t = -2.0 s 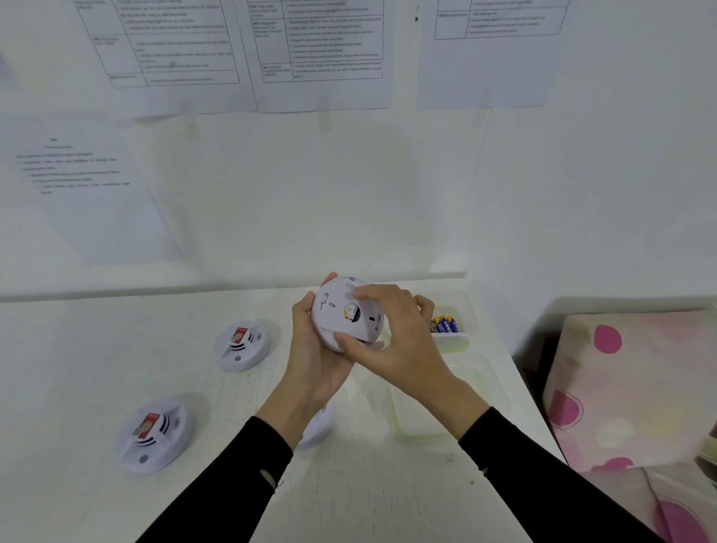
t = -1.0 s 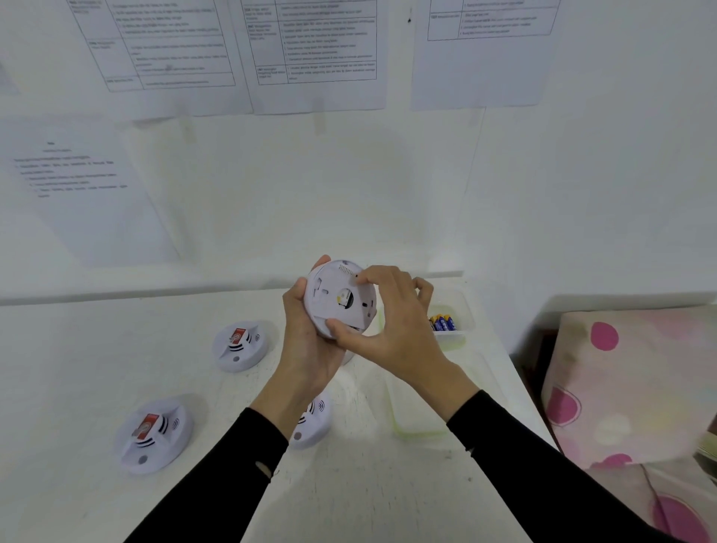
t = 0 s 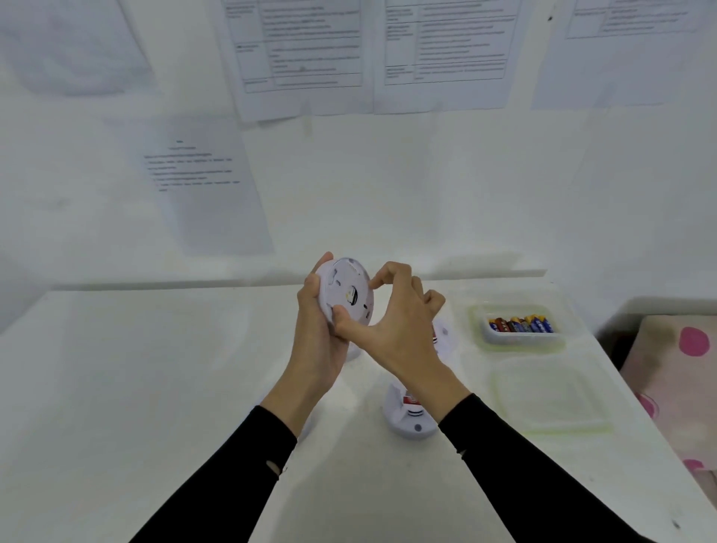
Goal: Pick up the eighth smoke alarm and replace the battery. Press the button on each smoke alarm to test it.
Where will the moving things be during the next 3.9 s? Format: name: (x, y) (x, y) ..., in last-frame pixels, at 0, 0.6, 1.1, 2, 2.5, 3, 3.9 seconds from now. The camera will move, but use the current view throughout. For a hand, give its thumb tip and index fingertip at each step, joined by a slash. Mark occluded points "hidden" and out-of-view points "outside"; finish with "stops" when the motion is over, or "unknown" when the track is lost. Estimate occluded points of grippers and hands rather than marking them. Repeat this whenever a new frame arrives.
white smoke alarm with red label: (345, 292) (253, 322) (262, 335) stops
left hand: (317, 274)/(337, 257) (273, 343)/(238, 297) (278, 364)/(253, 318) (245, 334)/(244, 314) stops
right hand: (335, 312)/(376, 277) (301, 304)/(278, 315) (262, 346)/(281, 322) (259, 352)/(275, 316) (259, 352)/(279, 317) (259, 351)/(277, 317) (276, 337)/(280, 316)

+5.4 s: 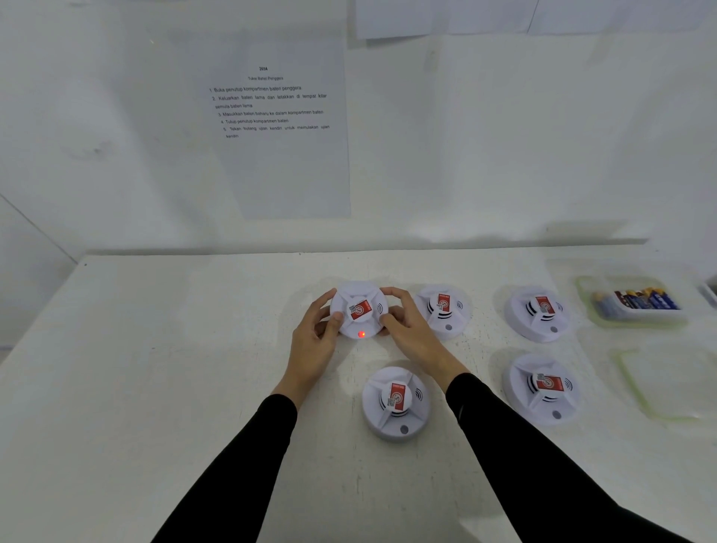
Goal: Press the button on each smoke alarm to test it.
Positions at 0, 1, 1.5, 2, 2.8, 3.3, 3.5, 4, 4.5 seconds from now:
white smoke alarm with red label: (441, 310) (441, 310) (441, 310) (441, 310) (441, 310) (458, 310) stops
left hand: (340, 311)/(334, 293) (341, 310)/(335, 291) (336, 311)/(331, 291) (333, 312)/(330, 299) (425, 304)/(406, 290) (446, 317)/(433, 304) (450, 320)/(440, 292) (447, 320)/(436, 286) (445, 320)/(435, 285)
right hand: (381, 314)/(378, 293) (381, 315)/(378, 293) (376, 314)/(376, 294) (375, 317)/(375, 297) (469, 312)/(474, 291) (469, 334)/(482, 298) (471, 335)/(483, 297) (469, 334)/(479, 296) (467, 332)/(478, 294)

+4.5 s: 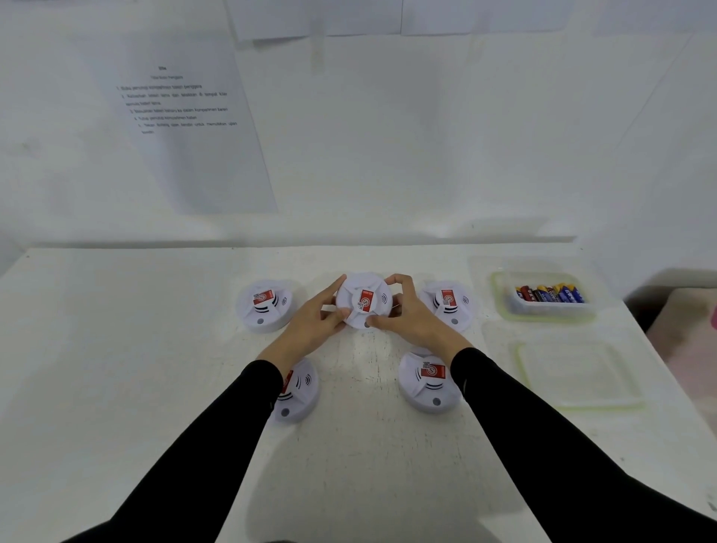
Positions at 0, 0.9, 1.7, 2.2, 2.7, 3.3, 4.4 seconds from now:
left hand: (348, 309)/(344, 275) (346, 306)/(345, 278) (346, 308)/(344, 280) (346, 308)/(344, 280) (346, 309)/(343, 281) (345, 310)/(344, 281) (341, 310)/(336, 289)

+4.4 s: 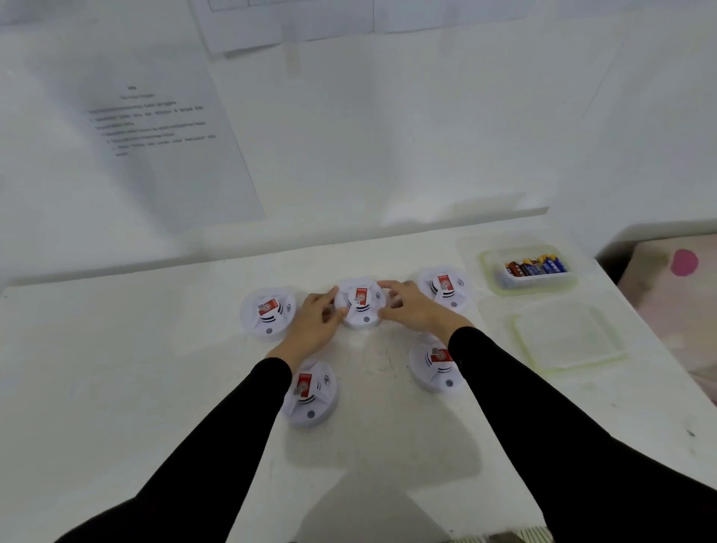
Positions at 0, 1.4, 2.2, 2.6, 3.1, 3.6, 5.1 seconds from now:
left hand: (345, 307)/(336, 287) (431, 289)/(418, 277) stops
right hand: (378, 311)/(378, 283) (457, 301)/(465, 269) (459, 302)/(467, 269) (458, 299)/(464, 267) (469, 293)/(463, 267) (471, 292)/(465, 272) (473, 293)/(467, 271)

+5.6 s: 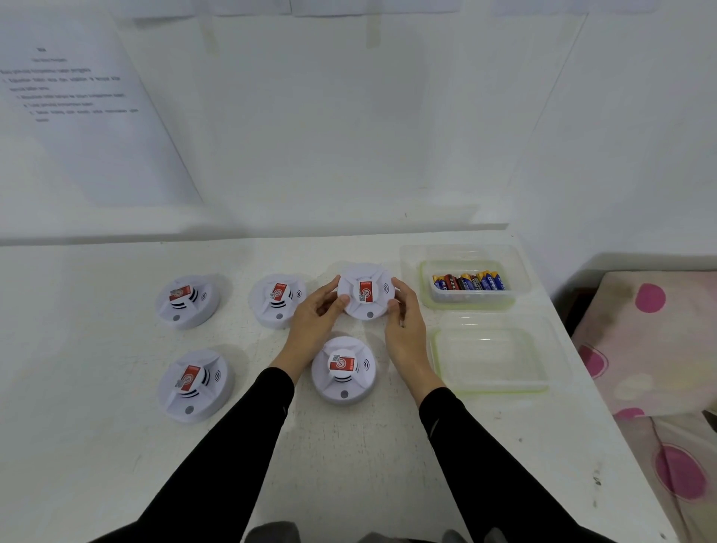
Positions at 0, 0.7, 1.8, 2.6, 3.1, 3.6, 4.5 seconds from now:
white smoke alarm with red label: (343, 369) (343, 369) (322, 380) stops
left hand: (347, 298)/(341, 280) (331, 311)/(326, 299) (291, 389)/(288, 362) stops
right hand: (395, 302)/(393, 281) (394, 315)/(401, 294) (321, 409)/(346, 358) (321, 410)/(343, 360) (321, 409)/(343, 360) (332, 401)/(348, 357) (331, 400)/(347, 357)

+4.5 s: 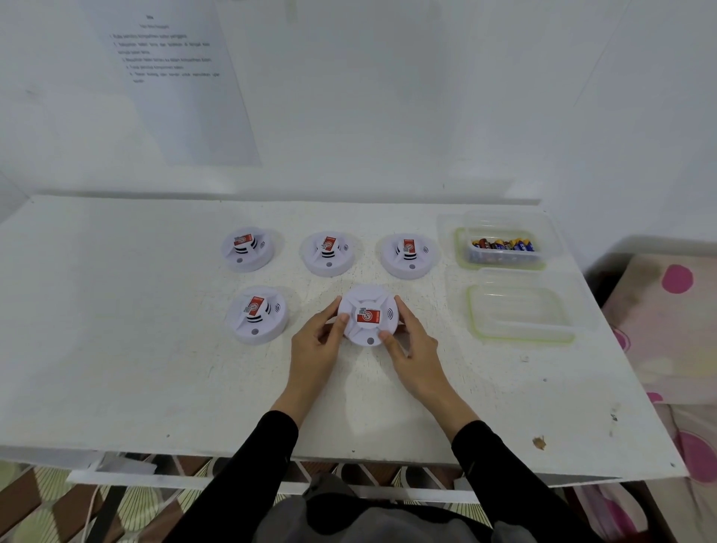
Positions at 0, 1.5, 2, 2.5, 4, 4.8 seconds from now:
left hand: (344, 317)/(339, 296) (341, 317)/(340, 299) (341, 315)/(341, 303) (293, 315)/(305, 298) (230, 312)/(232, 291) (230, 314)/(232, 293)
right hand: (377, 330)/(391, 297) (379, 329)/(392, 304) (381, 325)/(395, 303) (328, 318)/(312, 296) (253, 333)/(275, 303) (252, 333)/(278, 304)

